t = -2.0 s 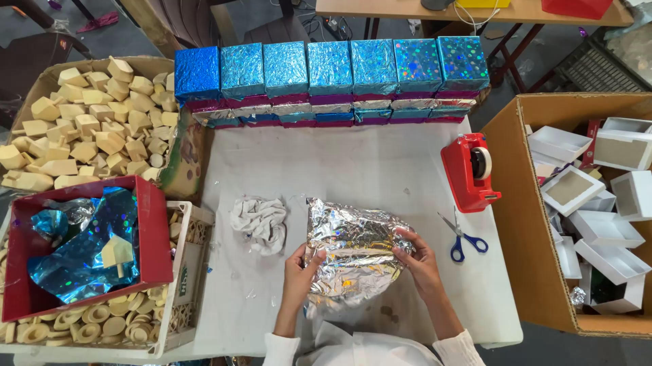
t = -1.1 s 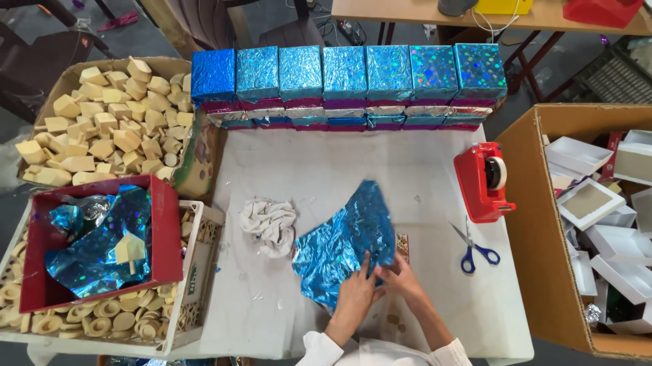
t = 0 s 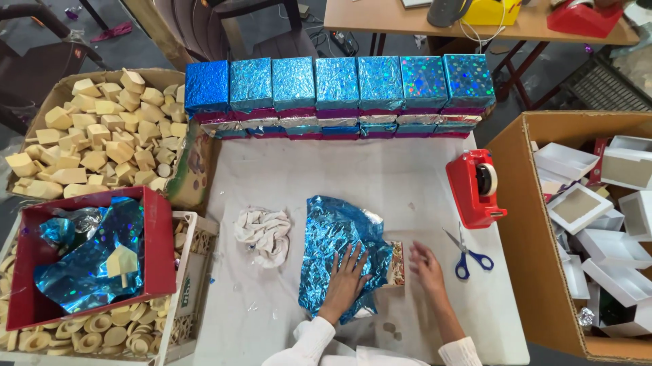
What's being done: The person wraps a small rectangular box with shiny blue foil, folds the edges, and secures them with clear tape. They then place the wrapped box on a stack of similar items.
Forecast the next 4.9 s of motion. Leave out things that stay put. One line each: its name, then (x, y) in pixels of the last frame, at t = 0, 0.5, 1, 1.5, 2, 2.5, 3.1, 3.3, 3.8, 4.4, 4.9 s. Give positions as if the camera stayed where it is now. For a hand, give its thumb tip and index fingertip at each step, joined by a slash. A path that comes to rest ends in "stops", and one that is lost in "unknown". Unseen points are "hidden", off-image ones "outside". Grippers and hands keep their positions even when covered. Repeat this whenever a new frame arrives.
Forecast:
blue and silver foil sheet: (342, 254) (339, 256) (344, 252) (358, 258) (355, 260) (361, 242) (361, 242) (361, 242) (357, 252) (357, 260) (364, 254)
small printed cardboard box: (395, 263) (386, 263) (418, 253) (363, 239) (365, 236) (366, 256) (362, 251) (362, 250) (362, 256) (366, 258) (369, 252)
left hand: (371, 276)/(367, 250) (377, 281)/(364, 247) (377, 277)/(369, 249) (400, 305)/(381, 252) (345, 271)/(345, 265) (331, 251)/(337, 253) (337, 253)/(335, 240) (335, 252)/(332, 241) (350, 304)/(328, 282) (349, 305)/(329, 281) (352, 274)/(342, 254)
right hand: (415, 252)/(414, 242) (398, 267)/(401, 257) (439, 261)/(447, 251) (385, 243)/(386, 239) (388, 243)/(386, 240) (389, 263)/(384, 242) (387, 264)/(380, 250) (380, 263)/(382, 244) (371, 273)/(377, 242) (384, 283)/(376, 249) (388, 267)/(394, 241)

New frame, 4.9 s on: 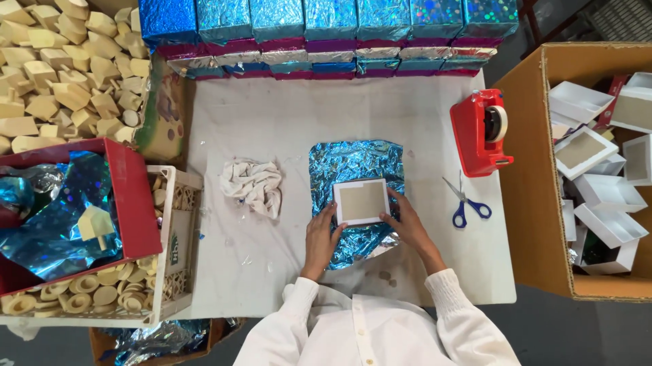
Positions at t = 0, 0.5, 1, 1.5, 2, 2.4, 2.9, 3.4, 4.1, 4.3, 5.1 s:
blue and silver foil sheet: (357, 203) (358, 206) (357, 202) (355, 201) (356, 200) (355, 199) (355, 183) (355, 176) (354, 178) (352, 181) (352, 185)
left hand: (344, 224)/(334, 204) (321, 273)/(323, 264) (316, 266)/(315, 263) (334, 264)/(334, 258) (333, 263)/(333, 260) (332, 260)/(330, 255) (329, 232)/(327, 229) (325, 202)/(322, 201) (360, 205)/(353, 182) (359, 203)/(352, 185) (327, 193)/(323, 183)
right hand: (381, 215)/(388, 189) (396, 256)/(396, 235) (401, 258)/(402, 252) (400, 258)/(398, 251) (403, 254)/(400, 249) (404, 251)/(401, 244) (400, 226)/(400, 219) (392, 191)/(393, 185) (383, 186)/(390, 169) (371, 216)/(372, 210) (354, 218)/(363, 192)

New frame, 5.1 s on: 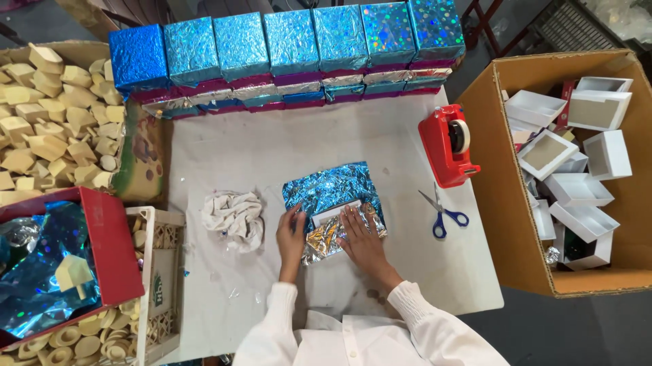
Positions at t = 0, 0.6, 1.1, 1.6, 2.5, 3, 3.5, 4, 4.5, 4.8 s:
blue and silver foil sheet: (332, 206) (333, 206) (334, 205) (335, 203) (339, 219) (338, 222) (338, 224) stops
left hand: (309, 216)/(304, 207) (284, 256)/(279, 251) (298, 247)/(285, 230) (333, 189)/(324, 169) (340, 215)/(335, 213) (337, 234)/(339, 219) (338, 236)/(340, 221) (350, 252)/(344, 225) (351, 252)/(348, 226) (349, 253)/(347, 231)
right hand: (337, 239)/(343, 212) (339, 237)/(344, 210) (338, 237)/(345, 210) (338, 236)/(344, 209) (337, 238)/(344, 212) (338, 241)/(345, 218) (340, 240)/(358, 205) (360, 209)/(365, 170) (404, 208)/(399, 206) (353, 233)/(349, 211)

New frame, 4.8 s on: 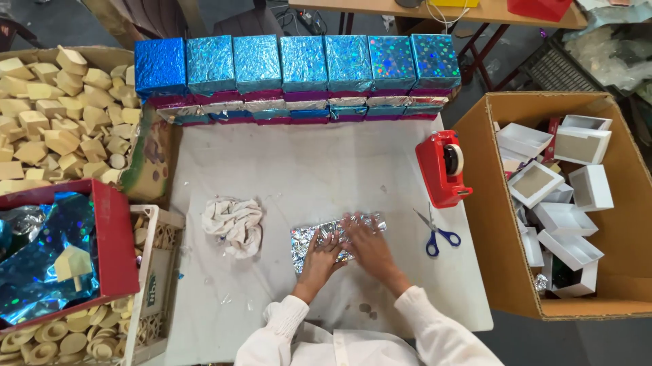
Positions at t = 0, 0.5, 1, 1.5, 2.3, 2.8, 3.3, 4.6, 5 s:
left hand: (346, 264)/(344, 242) (340, 259)/(331, 248) (298, 239)/(283, 236) (326, 251)/(316, 237) (342, 266)/(336, 239) (345, 266)/(338, 241) (344, 264)/(338, 239) (294, 291)/(294, 287) (351, 263)/(343, 238)
right hand: (350, 243)/(348, 221) (341, 242)/(349, 215) (341, 242)/(349, 216) (342, 246)/(349, 219) (407, 223)/(405, 221) (391, 204)/(393, 197) (384, 251)/(389, 230) (357, 261)/(352, 251) (357, 259)/(353, 248)

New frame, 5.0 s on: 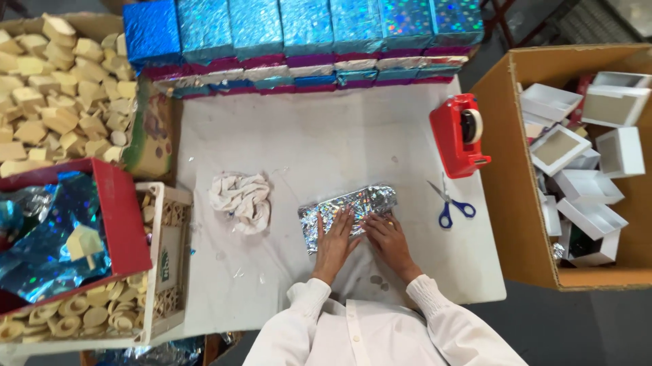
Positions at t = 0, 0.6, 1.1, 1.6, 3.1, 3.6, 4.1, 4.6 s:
right hand: (367, 233)/(363, 222) (460, 178)/(464, 176) (481, 154)/(484, 154) (486, 148)/(483, 149) (481, 165)/(491, 168) stops

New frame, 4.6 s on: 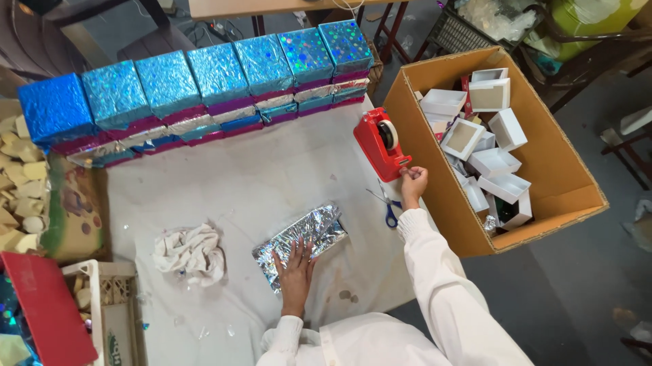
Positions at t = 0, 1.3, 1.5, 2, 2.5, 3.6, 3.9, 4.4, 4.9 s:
piece of clear tape: hidden (408, 169) (410, 177) (407, 172) (404, 175) (319, 242) stops
right hand: (404, 166)/(413, 167) (414, 169)/(422, 168) (413, 186)/(418, 185) (411, 174)/(406, 177) (407, 176)/(406, 176) (321, 242)/(323, 245) (318, 240)/(324, 246) (316, 239)/(325, 247) (318, 242)/(337, 252)

